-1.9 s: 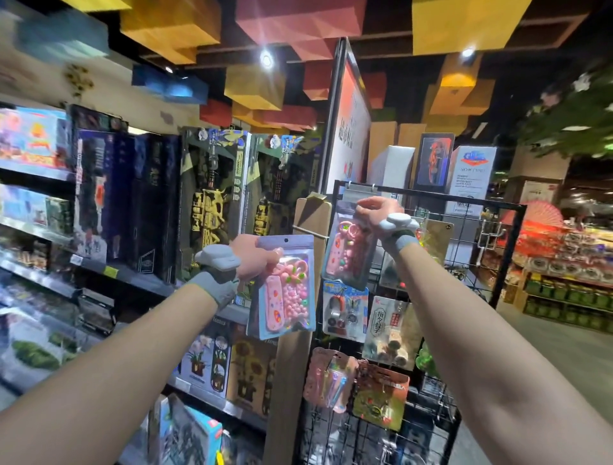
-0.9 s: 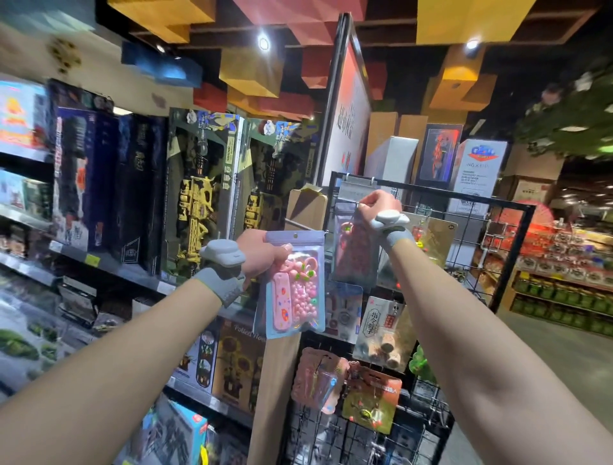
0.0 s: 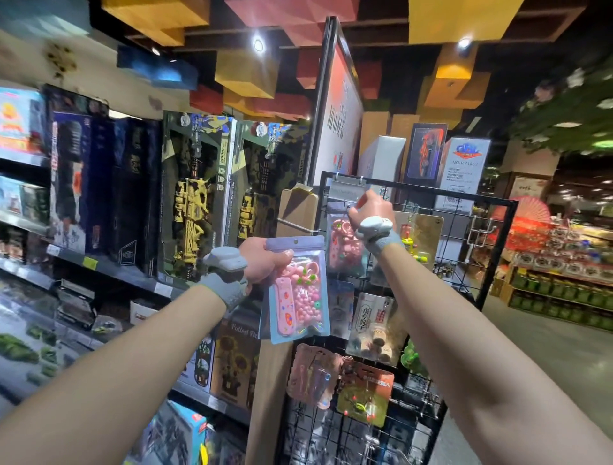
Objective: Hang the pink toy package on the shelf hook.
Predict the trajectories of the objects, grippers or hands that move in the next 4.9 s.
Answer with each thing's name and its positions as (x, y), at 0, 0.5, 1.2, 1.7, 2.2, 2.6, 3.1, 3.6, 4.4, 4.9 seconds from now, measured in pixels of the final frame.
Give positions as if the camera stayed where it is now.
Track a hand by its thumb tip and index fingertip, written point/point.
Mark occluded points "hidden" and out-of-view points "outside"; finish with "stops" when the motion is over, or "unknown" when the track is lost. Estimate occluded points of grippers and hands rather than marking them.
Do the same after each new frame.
pink bead toy package: (298, 290) (313, 305) (339, 301) (350, 255) (334, 243) (334, 233) (332, 239) (340, 242) (339, 240) (341, 220)
pink bead toy package: hidden hidden (289, 315) (271, 300) (253, 297) (262, 298) (261, 297) (257, 295) (269, 288) (315, 289)
left hand: (294, 254)/(288, 258) (318, 266)/(314, 266) (313, 258)/(306, 267) (286, 243)/(280, 254) (273, 240)/(265, 252) (281, 241)/(272, 252) (283, 241)/(274, 252) (277, 239)/(271, 251) (284, 234)/(281, 246) (312, 252)/(318, 242)
right hand: (353, 207)/(358, 207) (318, 244)/(331, 263) (358, 259)/(358, 263) (360, 217)/(363, 223) (344, 200)/(348, 201) (350, 191)/(351, 196) (351, 198)/(349, 203) (351, 207)/(356, 205) (352, 207)/(362, 212) (323, 240)/(331, 238)

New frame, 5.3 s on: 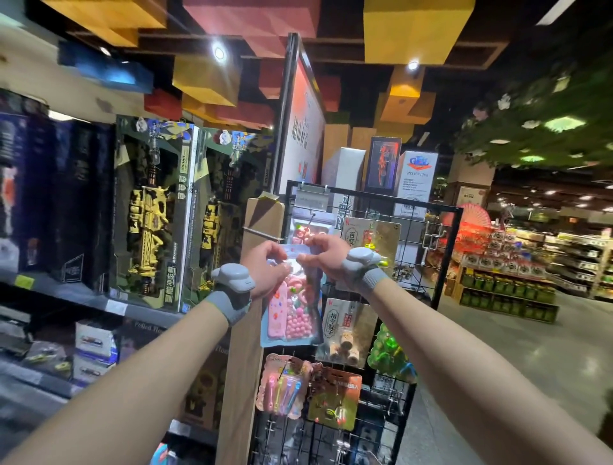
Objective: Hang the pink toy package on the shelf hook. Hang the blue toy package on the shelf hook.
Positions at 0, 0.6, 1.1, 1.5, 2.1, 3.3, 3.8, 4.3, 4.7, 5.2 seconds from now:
pink bead toy package: (292, 297) (304, 251) (303, 254) (306, 250) (307, 251) hidden hidden hidden hidden hidden
left hand: (288, 264)/(285, 258) (256, 240)/(246, 268) (260, 261)/(242, 279) (247, 264)/(229, 282) (238, 301)/(216, 318) outside outside outside outside outside
right hand: (297, 257)/(300, 250) (317, 212)/(326, 210) (316, 221)/(324, 213) (318, 218)/(327, 224) (326, 232)/(337, 221) outside outside outside outside outside

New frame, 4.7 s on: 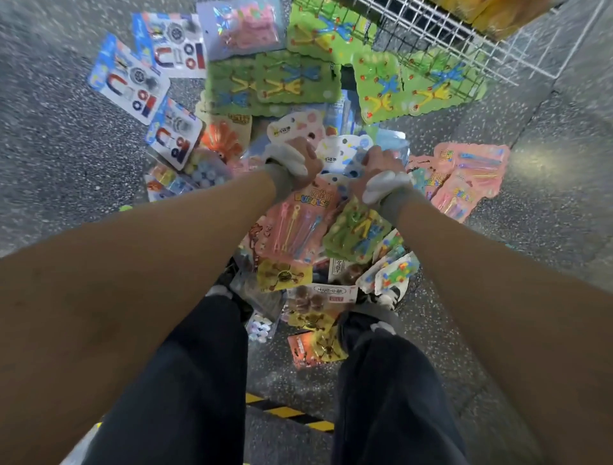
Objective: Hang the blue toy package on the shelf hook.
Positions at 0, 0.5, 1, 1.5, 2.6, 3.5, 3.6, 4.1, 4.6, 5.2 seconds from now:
blue magnifying glass package: (342, 158) (340, 156) (338, 176) (356, 143) outside hidden hidden hidden hidden hidden
left hand: (317, 161)/(313, 164) (335, 166)/(315, 139) (328, 168)/(322, 155) (361, 73)/(323, 94) unknown
right hand: (357, 186)/(369, 162) (352, 178)/(357, 153) (350, 174)/(359, 166) (388, 92)/(397, 74) unknown

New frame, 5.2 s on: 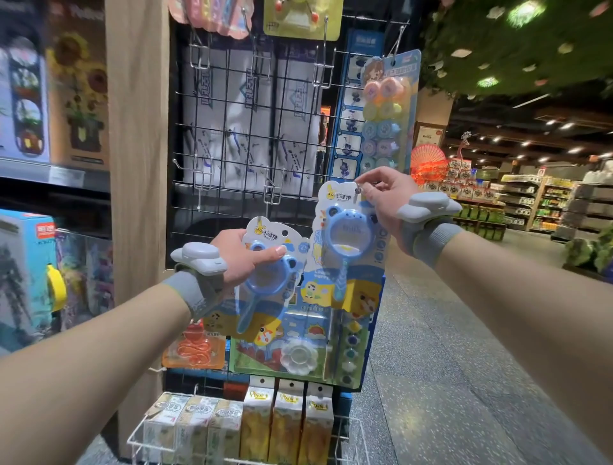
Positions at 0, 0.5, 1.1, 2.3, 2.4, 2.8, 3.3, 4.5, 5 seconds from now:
blue magnifying glass package: (347, 243) (345, 239) (333, 233) (348, 208) (348, 208) (348, 208) hidden hidden hidden
blue magnifying glass package: (262, 278) (249, 282) (246, 288) (285, 277) (289, 276) (309, 265) (328, 237) (340, 242) (334, 239)
left hand: (287, 248)/(271, 251) (272, 252)/(257, 255) (271, 260)/(255, 265) (296, 239)/(294, 242) (298, 237)/(296, 241) (295, 232)/(271, 260) (260, 244)/(237, 261) (259, 262)/(235, 278) (254, 272)/(230, 288)
right hand: (364, 181)/(355, 180) (359, 195)/(365, 189) (365, 206)/(392, 188) (300, 232)/(315, 230) (303, 228)/(316, 226) (321, 215)/(330, 213) (353, 188)/(357, 190) (363, 189)/(365, 187) (360, 200)/(372, 202)

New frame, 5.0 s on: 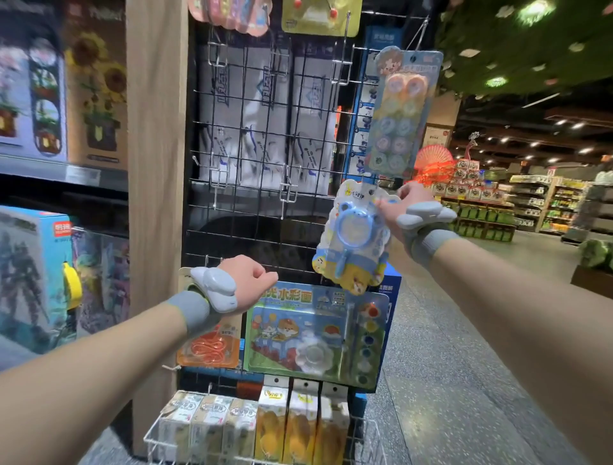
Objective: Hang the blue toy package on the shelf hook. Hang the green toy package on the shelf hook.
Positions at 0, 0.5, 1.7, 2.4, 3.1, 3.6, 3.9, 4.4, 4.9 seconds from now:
left hand: (273, 269)/(250, 285) (272, 294)/(247, 314) outside outside outside outside outside outside outside
right hand: (380, 196)/(392, 197) (382, 207)/(390, 217) outside outside outside outside outside outside outside/(243, 452)

